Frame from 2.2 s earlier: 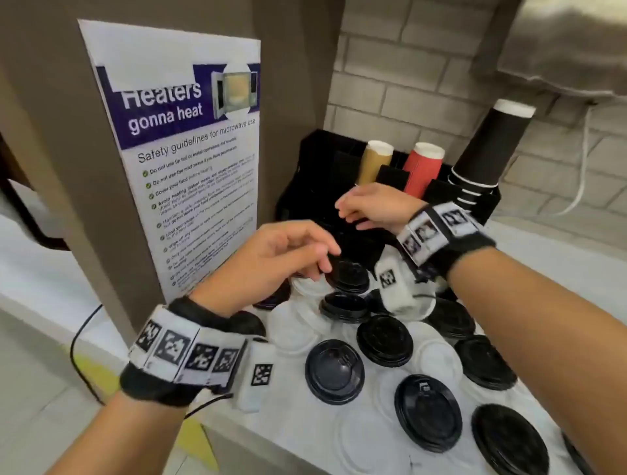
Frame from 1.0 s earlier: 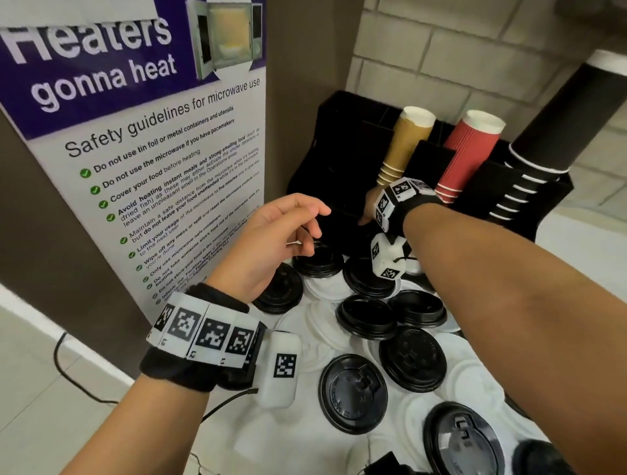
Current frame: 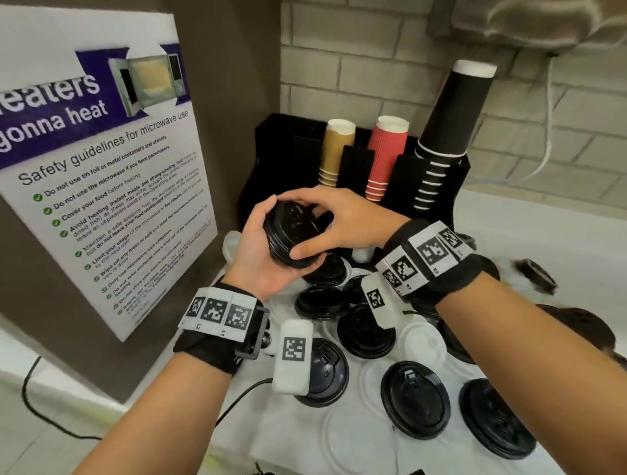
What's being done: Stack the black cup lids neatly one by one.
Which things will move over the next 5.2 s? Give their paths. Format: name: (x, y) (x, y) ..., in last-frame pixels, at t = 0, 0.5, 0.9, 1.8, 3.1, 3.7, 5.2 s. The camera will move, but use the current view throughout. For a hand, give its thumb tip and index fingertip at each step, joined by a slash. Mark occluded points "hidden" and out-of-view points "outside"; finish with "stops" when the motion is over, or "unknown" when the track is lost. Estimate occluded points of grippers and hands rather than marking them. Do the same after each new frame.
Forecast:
stack of black cup lids: (291, 233) (267, 236) (252, 236) (270, 238) (226, 222) (272, 234) (214, 197)
black cup lid: (326, 270) (326, 270) (313, 268) (284, 235) hidden hidden hidden
black cup lid: (278, 263) (278, 263) (278, 263) hidden (283, 261) (287, 231) hidden
black cup lid: (245, 296) (245, 296) (245, 296) (245, 296) (245, 296) (245, 296) (241, 256)
left hand: (276, 196)/(310, 200) (265, 202)/(270, 199) (244, 201)/(260, 194) (259, 196)/(290, 199) (235, 191)/(236, 183) (269, 195)/(286, 198) (238, 185)/(230, 158)
right hand: (292, 251)/(277, 197) (288, 211)/(288, 197) (300, 281)/(313, 247) (278, 266)/(269, 196) (263, 265)/(263, 234) (282, 231)/(275, 197) (228, 272)/(217, 236)

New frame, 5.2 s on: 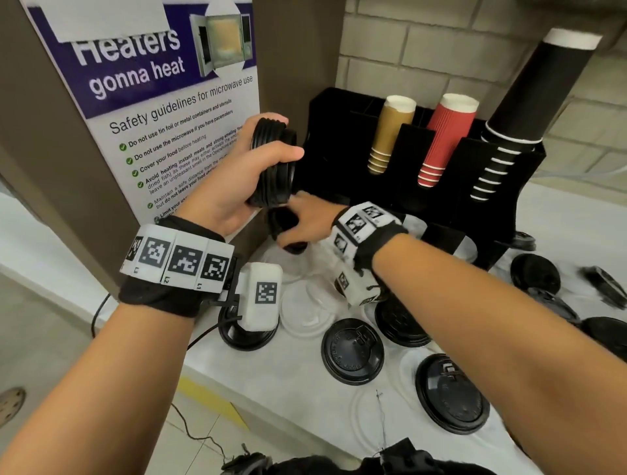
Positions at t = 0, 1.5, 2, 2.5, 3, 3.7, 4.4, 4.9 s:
stack of black cup lids: (273, 164) (297, 143) (298, 131) (314, 136) (369, 210) (351, 202) (334, 194) (336, 197)
black cup lid: (246, 329) (246, 329) (244, 336) (355, 224) (420, 213) hidden hidden hidden
black cup lid: (361, 284) (361, 284) (361, 284) (361, 284) (361, 284) (361, 284) (357, 282) (385, 223)
left hand: (299, 152)/(292, 125) (325, 132)/(316, 105) (331, 117)/(319, 92) (341, 118)/(334, 100) (386, 181)/(390, 173) (375, 191)/(370, 167) (357, 177)/(355, 160) (359, 179)/(358, 164)
right hand: (274, 243)/(266, 207) (278, 313)/(264, 285) (229, 333)/(216, 318) (336, 239)/(332, 192) (395, 221)/(396, 171) (362, 243)/(361, 231) (343, 301)/(344, 249) (368, 227)/(370, 193)

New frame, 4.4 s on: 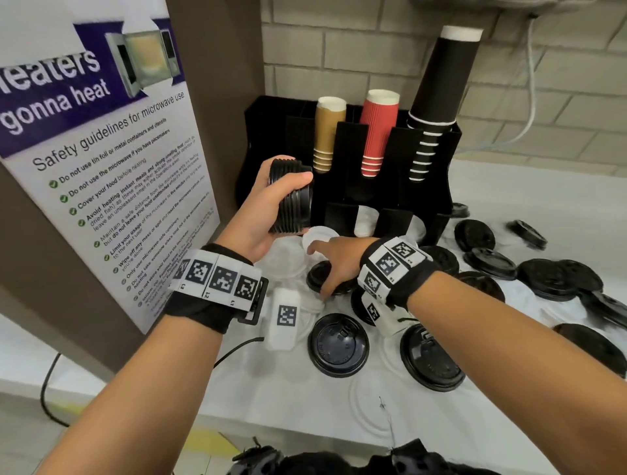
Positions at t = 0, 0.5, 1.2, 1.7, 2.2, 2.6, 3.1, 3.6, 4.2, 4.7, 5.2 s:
stack of black cup lids: (291, 197) (294, 200) (330, 204) (329, 210) (329, 200) (314, 201) (341, 208) (345, 209) (319, 210) (343, 216) (338, 210)
black cup lid: (328, 278) (344, 216) (354, 203) (350, 209) hidden hidden hidden hidden hidden hidden hidden
black cup lid: (377, 260) (377, 260) (377, 260) (377, 260) (377, 260) (372, 249) (371, 206) hidden hidden hidden hidden
black cup lid: (368, 306) (368, 306) (368, 306) (368, 306) (368, 306) (368, 306) (368, 306) (368, 306) (375, 286) (369, 211) (361, 207)
left hand: (310, 177)/(304, 162) (312, 179)/(308, 165) (347, 172)/(343, 165) (352, 189)/(339, 177) (353, 190)/(334, 166) (335, 190)/(320, 170) (360, 191)/(350, 177) (366, 199)/(349, 176) (336, 194)/(323, 179) (355, 191)/(349, 188) (356, 194)/(345, 183)
right hand: (319, 299)/(308, 250) (329, 223)/(323, 191) (349, 215)/(346, 172) (354, 211)/(342, 176) (351, 236)/(360, 232) (364, 258)/(355, 226) (369, 220)/(358, 177) (371, 230)/(366, 174) (370, 303)/(354, 262) (369, 208)/(358, 179) (363, 212)/(360, 177)

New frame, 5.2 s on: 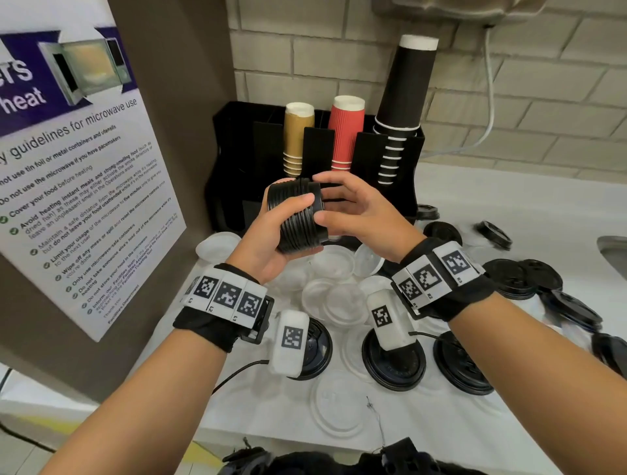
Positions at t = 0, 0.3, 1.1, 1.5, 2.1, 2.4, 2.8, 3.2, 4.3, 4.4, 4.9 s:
stack of black cup lids: (296, 214) (265, 208) (272, 207) (324, 229) (344, 231) (343, 230) (349, 236) (352, 230) (400, 237) (401, 234) (369, 218)
black cup lid: (307, 349) (307, 349) (335, 239) (351, 222) (365, 225) hidden hidden hidden hidden hidden hidden
black cup lid: (393, 358) (393, 358) (393, 358) (393, 358) (393, 358) (393, 358) (390, 357) (391, 351) (415, 217) (412, 211) hidden
left hand: (310, 198)/(305, 188) (279, 192)/(272, 179) (284, 187)/(279, 185) (340, 212)/(334, 201) (358, 209)/(359, 207) (351, 213)/(349, 213) (351, 216)/(351, 216) (353, 210)/(353, 210) (381, 205)/(419, 221) (383, 203)/(417, 218) (345, 197)/(384, 205)
right hand: (317, 216)/(316, 181) (303, 275)/(304, 241) (326, 257)/(323, 216) (347, 240)/(344, 190) (355, 244)/(364, 193) (372, 294)/(374, 233) (399, 392)/(367, 321) (397, 383)/(368, 320) (403, 234)/(414, 193) (397, 234)/(411, 197) (401, 273)/(405, 247)

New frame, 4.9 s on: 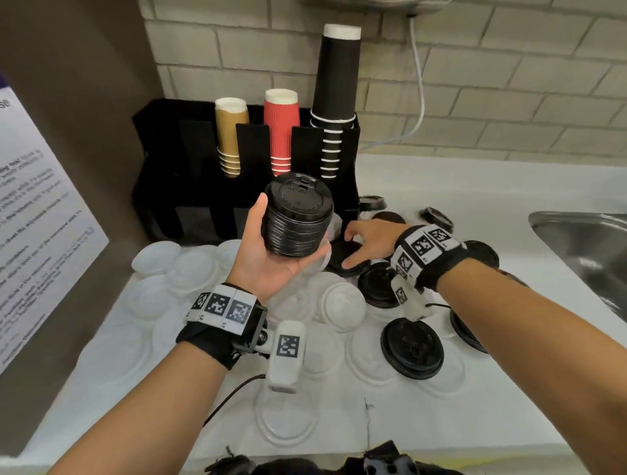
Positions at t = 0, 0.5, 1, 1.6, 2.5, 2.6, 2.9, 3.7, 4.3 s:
stack of black cup lids: (297, 215) (299, 211) (330, 228) (345, 236) (330, 224) (332, 225) (333, 223) (314, 212) (341, 223)
black cup lid: (347, 257) (359, 229) (343, 202) (354, 212) (340, 201) (341, 201) (339, 200) hidden hidden
black cup lid: (381, 285) (381, 285) (381, 285) (381, 285) (381, 285) (381, 285) (381, 285) (379, 283) (364, 178)
left hand: (268, 196)/(312, 201) (277, 193)/(313, 196) (316, 204)/(344, 208) (323, 207)/(358, 213) (312, 204)/(340, 209) (312, 204)/(342, 209) (312, 200)/(347, 204) (287, 197)/(328, 200) (320, 204)/(356, 210)
right hand: (343, 267)/(348, 240) (348, 236)/(359, 210) (346, 216)/(332, 176) (351, 225)/(335, 183) (333, 208)/(327, 172) (334, 207)/(326, 170) (333, 209)/(323, 168) (391, 306)/(357, 266) (365, 201)/(354, 153)

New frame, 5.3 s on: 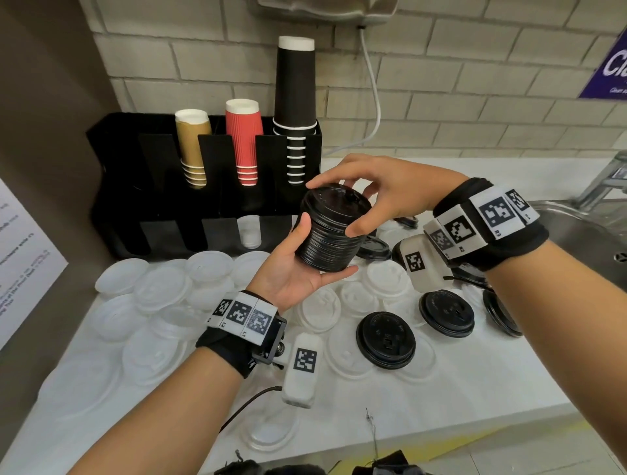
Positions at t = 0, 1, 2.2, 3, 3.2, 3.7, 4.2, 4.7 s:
stack of black cup lids: (330, 232) (310, 227) (355, 242) (338, 228) (333, 229) (324, 216) (326, 209) (347, 217)
black cup lid: (336, 204) (314, 199) hidden hidden hidden hidden hidden hidden
black cup lid: (385, 340) (385, 340) (378, 210) (346, 202) (341, 202) hidden hidden hidden
black cup lid: (372, 248) (372, 248) (372, 248) (372, 248) (372, 248) (372, 248) (367, 234) (357, 186)
left hand: (309, 215)/(336, 218) (298, 207)/(328, 213) (348, 228)/(361, 230) (321, 209)/(352, 214) (316, 204)/(343, 209) (306, 197)/(328, 196) (306, 191)/(327, 190) (327, 197)/(343, 197)
right hand: (346, 230)/(309, 184) (321, 241)/(293, 172) (370, 227)/(357, 186) (338, 230)/(329, 183) (333, 228)/(330, 190) (361, 194)/(362, 196) (355, 242)/(359, 216) (358, 204)/(340, 171)

